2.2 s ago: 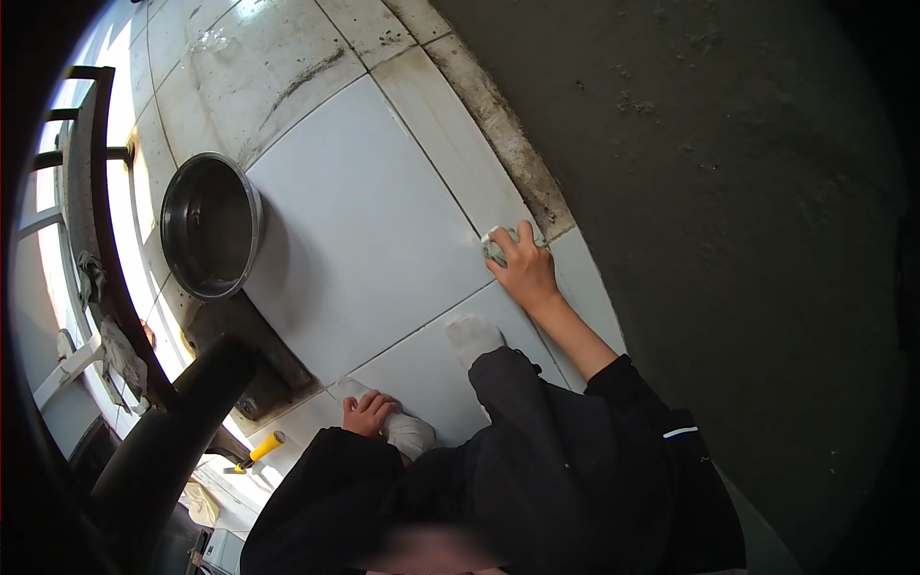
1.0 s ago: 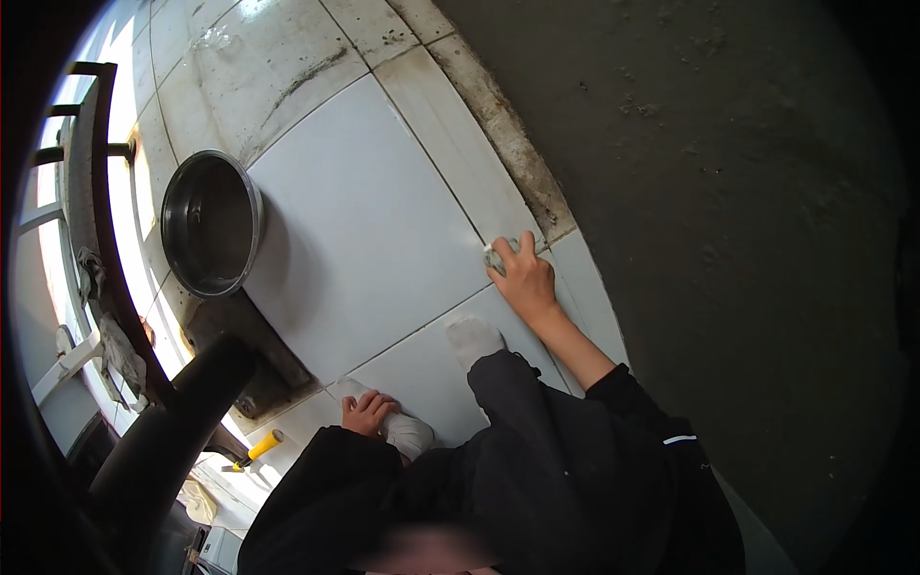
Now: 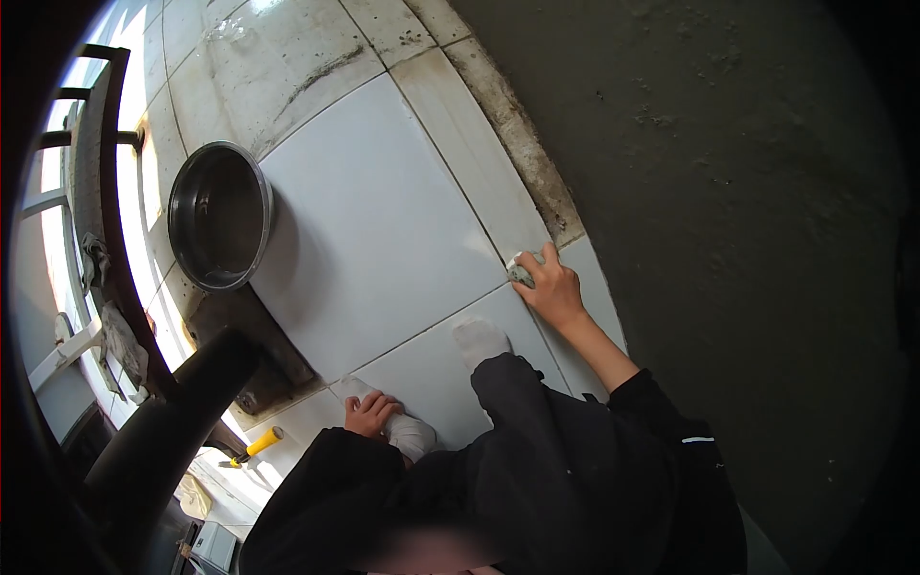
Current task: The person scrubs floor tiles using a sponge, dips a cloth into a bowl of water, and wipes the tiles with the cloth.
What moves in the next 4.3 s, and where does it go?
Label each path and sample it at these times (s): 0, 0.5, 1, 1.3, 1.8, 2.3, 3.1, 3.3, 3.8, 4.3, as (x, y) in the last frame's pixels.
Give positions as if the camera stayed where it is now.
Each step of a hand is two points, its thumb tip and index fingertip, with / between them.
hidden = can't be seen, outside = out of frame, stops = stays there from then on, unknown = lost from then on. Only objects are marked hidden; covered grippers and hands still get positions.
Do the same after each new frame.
small white sponge bunched with a pale green rag: (523, 269) (526, 248) (534, 235) (543, 225) (516, 168) (487, 150) (451, 148) (460, 171) (506, 225) (412, 68)
right hand: (514, 279)/(523, 260) (520, 266)/(527, 245) (525, 244)/(539, 228) (534, 232)/(550, 221) (508, 177)/(526, 163) (480, 159)/(499, 144) (438, 155)/(457, 131) (447, 176)/(465, 150) (491, 228)/(506, 208) (399, 64)/(419, 56)

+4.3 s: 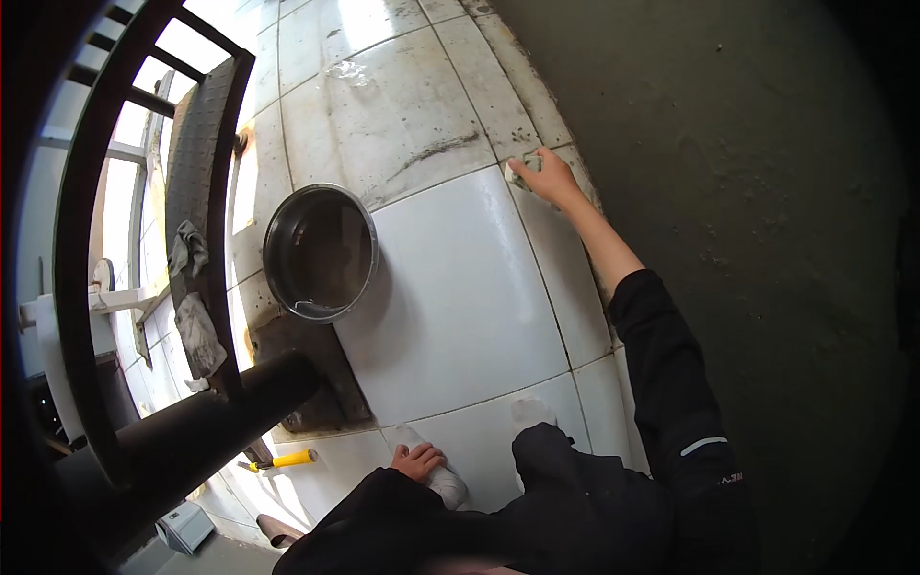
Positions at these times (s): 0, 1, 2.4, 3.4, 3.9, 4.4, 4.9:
small white sponge bunched with a pale green rag: (522, 168) (323, 250) hidden (192, 333) stops
gray wiping cloth: (188, 252) (188, 252) hidden (199, 234) (536, 220) (590, 390) (574, 328)
right hand: (514, 163)/(529, 158) (319, 259)/(319, 235) (158, 342)/(156, 322) (174, 230)/(181, 216) (542, 205)/(524, 201) (594, 396)/(584, 385) (582, 341)/(569, 327)

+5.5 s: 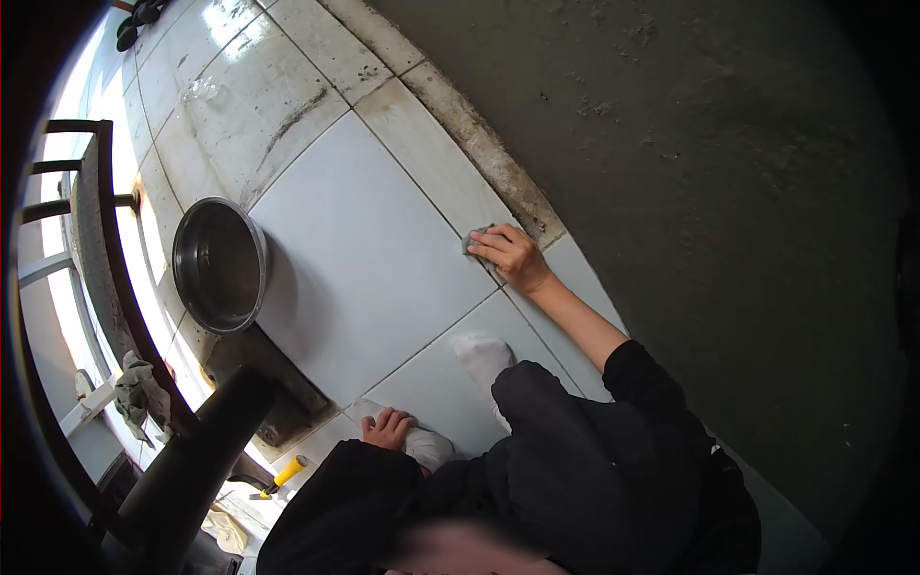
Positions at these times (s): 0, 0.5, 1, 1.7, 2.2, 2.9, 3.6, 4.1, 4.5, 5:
gray wiping cloth: (479, 244) (536, 281) (524, 247) (514, 241) (472, 201) (463, 201) (472, 225) (495, 258) (416, 166) (438, 195)
left hand: (405, 432)/(410, 422) (407, 433)/(412, 422) (406, 433)/(411, 421) (407, 434)/(412, 420) (408, 434)/(413, 420) (404, 440)/(412, 422) (405, 443)/(412, 421) (401, 452)/(409, 424) stops
right hand: (489, 252)/(475, 247) (543, 284)/(529, 284) (538, 256)/(518, 251) (528, 249)/(508, 242) (483, 205)/(468, 204) (479, 204)/(456, 203) (485, 225)/(467, 227) (504, 260)/(488, 257) (435, 169)/(414, 166) (447, 196)/(435, 196)

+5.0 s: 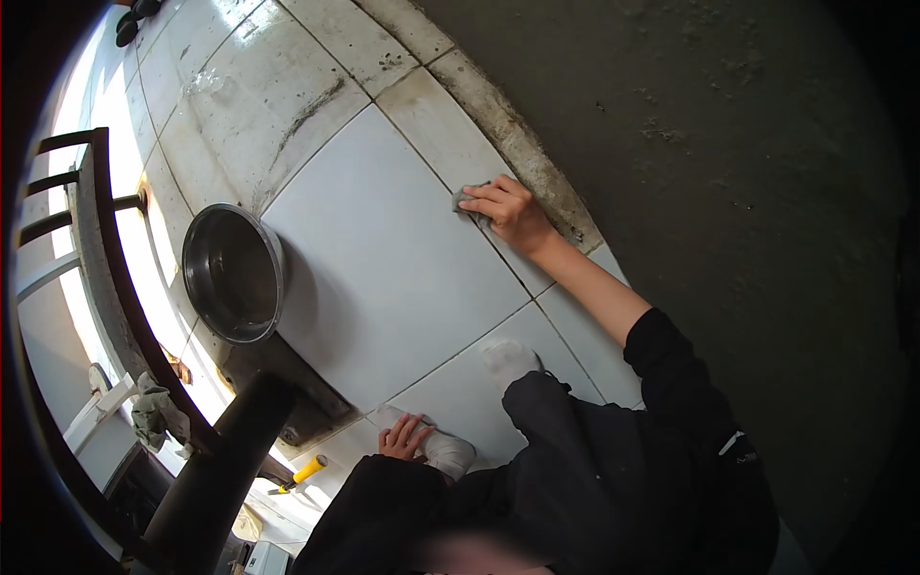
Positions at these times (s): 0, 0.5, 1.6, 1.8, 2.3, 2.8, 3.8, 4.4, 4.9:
gray wiping cloth: (471, 203) (488, 227) (411, 146) (387, 111) (543, 240) (472, 164) (457, 141) (469, 157) (416, 107)
right hand: (482, 204)/(468, 204) (503, 226)/(481, 223) (418, 152)/(408, 149) (400, 112)/(385, 110) (551, 248)/(536, 243) (485, 168)/(469, 167) (468, 139)/(450, 141) (484, 157)/(470, 160) (428, 100)/(414, 106)

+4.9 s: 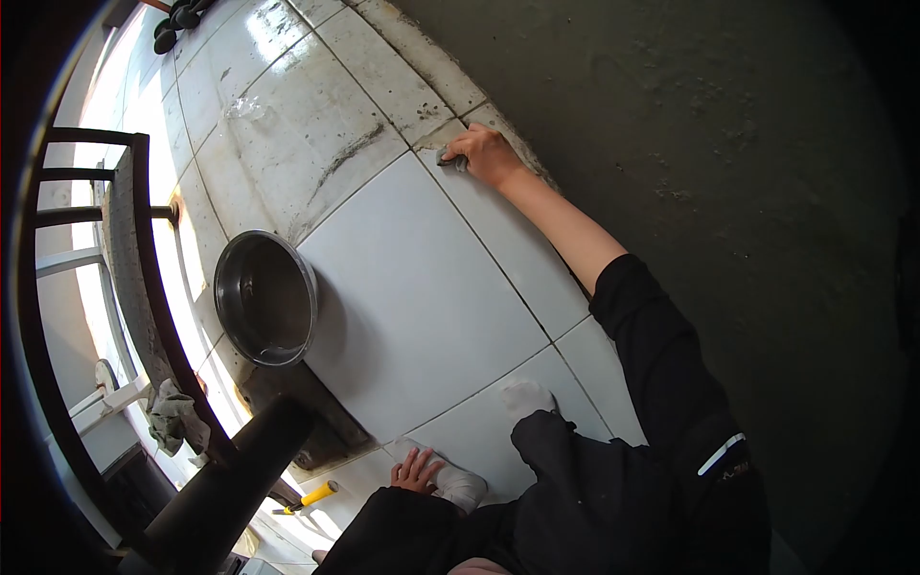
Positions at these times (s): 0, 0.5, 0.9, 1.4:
gray wiping cloth: (451, 158) (480, 144) (466, 136) (453, 136)
right hand: (462, 151)/(449, 157) (484, 145)/(480, 131) (472, 143)/(457, 124) (476, 134)/(445, 130)

